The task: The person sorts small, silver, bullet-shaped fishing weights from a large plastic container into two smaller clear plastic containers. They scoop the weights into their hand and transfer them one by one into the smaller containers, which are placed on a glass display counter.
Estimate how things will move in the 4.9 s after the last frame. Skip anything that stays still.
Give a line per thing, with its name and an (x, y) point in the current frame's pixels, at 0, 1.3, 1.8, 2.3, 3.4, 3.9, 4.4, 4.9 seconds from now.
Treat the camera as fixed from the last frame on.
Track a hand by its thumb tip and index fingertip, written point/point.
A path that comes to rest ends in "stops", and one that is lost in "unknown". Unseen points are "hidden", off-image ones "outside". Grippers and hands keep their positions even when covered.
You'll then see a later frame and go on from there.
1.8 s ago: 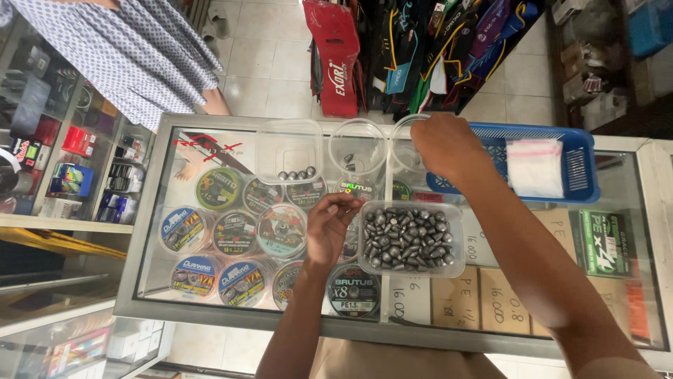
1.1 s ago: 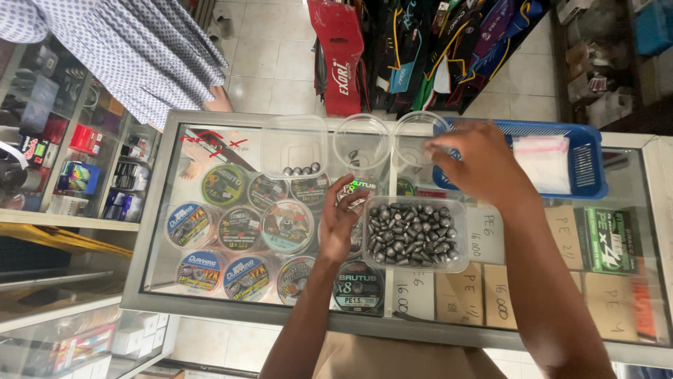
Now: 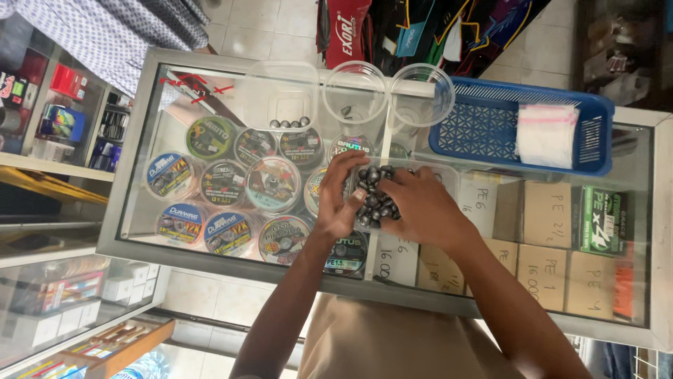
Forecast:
handful of silver fishing weights: hidden (393, 192) (416, 196) (377, 197) (341, 184) (312, 165) stops
silver fishing weight: hidden hidden hidden hidden (406, 158) (353, 94) hidden hidden
left hand: (362, 189)/(368, 159) (364, 187)/(366, 163) (337, 168)/(370, 153) (372, 163)/(403, 154) (340, 157)/(360, 143) (311, 145)/(324, 131) stops
right hand: (382, 220)/(378, 181) (387, 200)/(386, 193) (397, 211)/(383, 203) (392, 214)/(375, 181) (413, 165)/(406, 143) (355, 94)/(350, 89) (357, 109)/(348, 115) (351, 104)/(344, 114)

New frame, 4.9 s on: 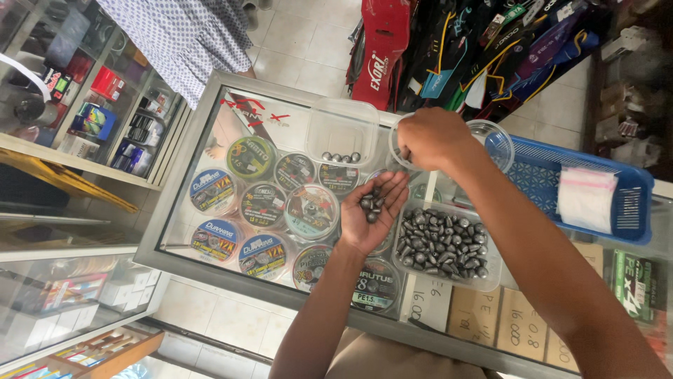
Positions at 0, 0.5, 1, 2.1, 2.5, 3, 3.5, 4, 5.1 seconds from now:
round silver fishing weight: hidden hidden (379, 192) hidden hidden (358, 147) (358, 147) (358, 147) hidden
left hand: (371, 183)/(390, 173) (364, 178)/(393, 172) (362, 178)/(391, 172) (351, 181)/(370, 172) (353, 181)/(369, 175) (354, 181)/(378, 172) (358, 179)/(383, 171) (357, 180)/(379, 172) (353, 184)/(372, 180)
right hand: (416, 152)/(407, 160) (370, 215)/(361, 198) (380, 195)/(372, 178) (353, 139)/(350, 142) (360, 172)/(356, 167) (362, 226)/(356, 212) (384, 213)/(375, 199) (388, 213)/(377, 197) (345, 142)/(343, 146)

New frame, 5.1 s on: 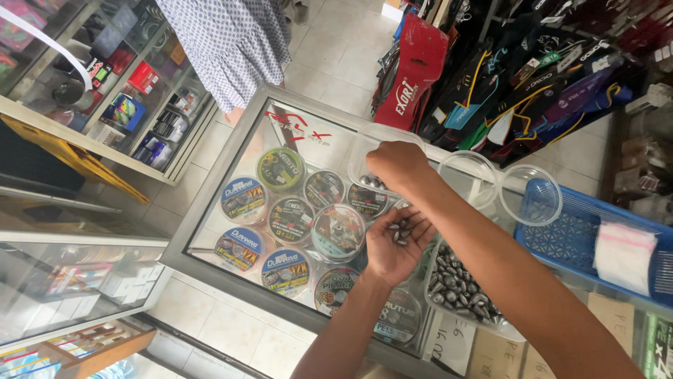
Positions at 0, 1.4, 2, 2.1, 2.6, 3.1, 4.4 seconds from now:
handful of silver fishing weights: (400, 231) (418, 233) (423, 235) (423, 237) (423, 237) (425, 237) (433, 241)
silver fishing weight: hidden (424, 254) (561, 226) (576, 215) hidden hidden hidden
left hand: (391, 211)/(413, 210) (400, 211)/(435, 207) (414, 222)/(437, 216) (416, 222)/(439, 216) (417, 220)/(442, 217) (413, 215)/(447, 215) (418, 217)/(462, 214)
right hand: (387, 168)/(384, 172) (421, 253)/(424, 234) (557, 232)/(561, 222) (575, 215)/(578, 202) (527, 207)/(520, 205) (563, 216)/(568, 211) (473, 250)/(464, 235)

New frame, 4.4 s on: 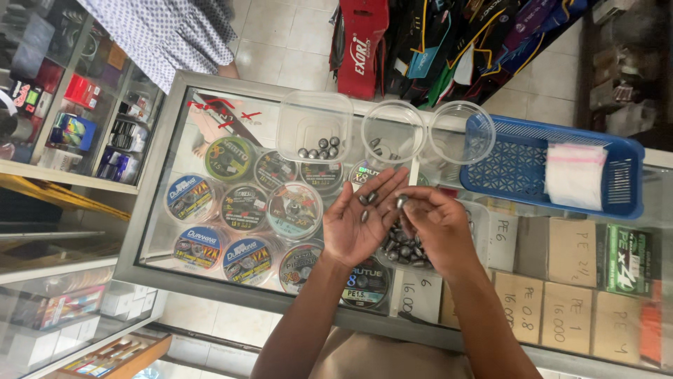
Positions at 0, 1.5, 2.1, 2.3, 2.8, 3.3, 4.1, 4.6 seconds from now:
handful of silver fishing weights: (366, 203) (349, 202) (360, 203) (364, 205) (365, 212) (358, 216) (348, 210) (352, 211)
silver fishing weight: hidden hidden hidden hidden (391, 195) (420, 178) hidden hidden
left hand: (345, 182)/(391, 169) (333, 184)/(365, 168) (333, 182)/(379, 171) (341, 186)/(377, 180) (350, 183)/(396, 173) (366, 207)/(379, 170) (344, 196)/(359, 173) (341, 195)/(365, 173)
right hand: (406, 204)/(398, 191) (400, 143)/(396, 149) (387, 181)/(374, 176) (372, 203)/(363, 187) (397, 197)/(389, 181) (423, 183)/(417, 164) (386, 136)/(387, 137) (391, 133)/(382, 127)

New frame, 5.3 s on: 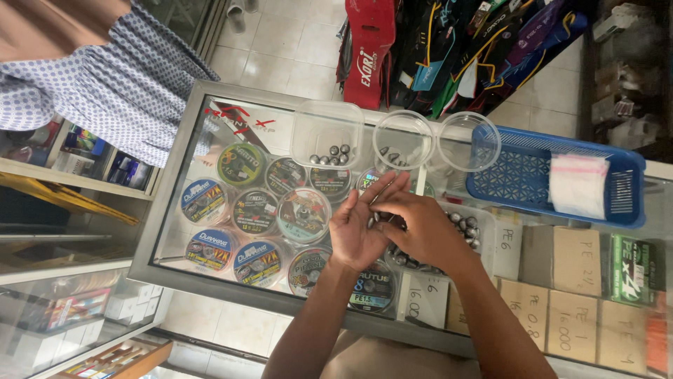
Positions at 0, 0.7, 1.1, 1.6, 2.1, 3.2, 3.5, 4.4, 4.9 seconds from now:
silver fishing weight: hidden (442, 192) (477, 153) (462, 155) hidden hidden hidden hidden hidden
silver fishing weight: hidden (374, 223) (374, 223) (373, 224) (373, 221) (397, 215) (423, 208) (465, 155) hidden
right hand: (380, 224)/(369, 206) (440, 205)/(438, 181) (490, 158)/(474, 141) (472, 157)/(450, 152) (479, 151)/(464, 136) (402, 220)/(398, 198) (431, 213)/(424, 195) (462, 158)/(459, 144) (490, 152)/(491, 137)

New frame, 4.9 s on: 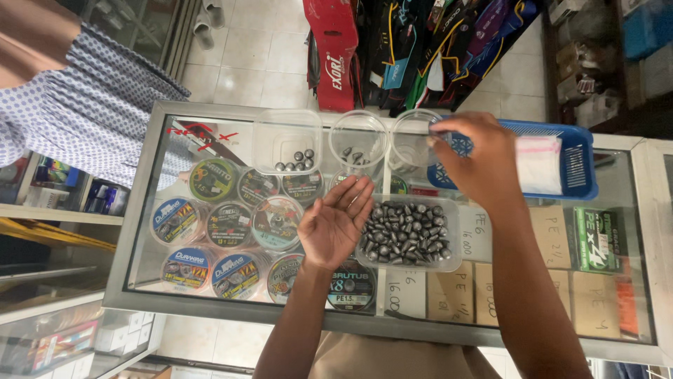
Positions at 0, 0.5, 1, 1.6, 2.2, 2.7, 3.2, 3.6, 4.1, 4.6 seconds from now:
handful of silver fishing weights: hidden hidden hidden hidden hidden hidden (423, 232) (426, 228) (396, 226) (383, 215)
left hand: (317, 202)/(353, 178) (371, 222)/(384, 198) (377, 219)/(388, 198) (380, 219)/(387, 199) (380, 220)/(386, 200) (381, 220)/(387, 202) (381, 221)/(385, 202) (364, 229)/(386, 204) (380, 196)/(407, 184) (375, 190)/(397, 179)
right hand: (433, 141)/(432, 127) (425, 268)/(412, 227) (411, 259)/(401, 213) (408, 249)/(403, 221) (409, 243)/(396, 216) (410, 247)/(398, 219) (412, 241)/(405, 225) (424, 240)/(410, 221) (382, 233)/(368, 220) (413, 222)/(393, 202)

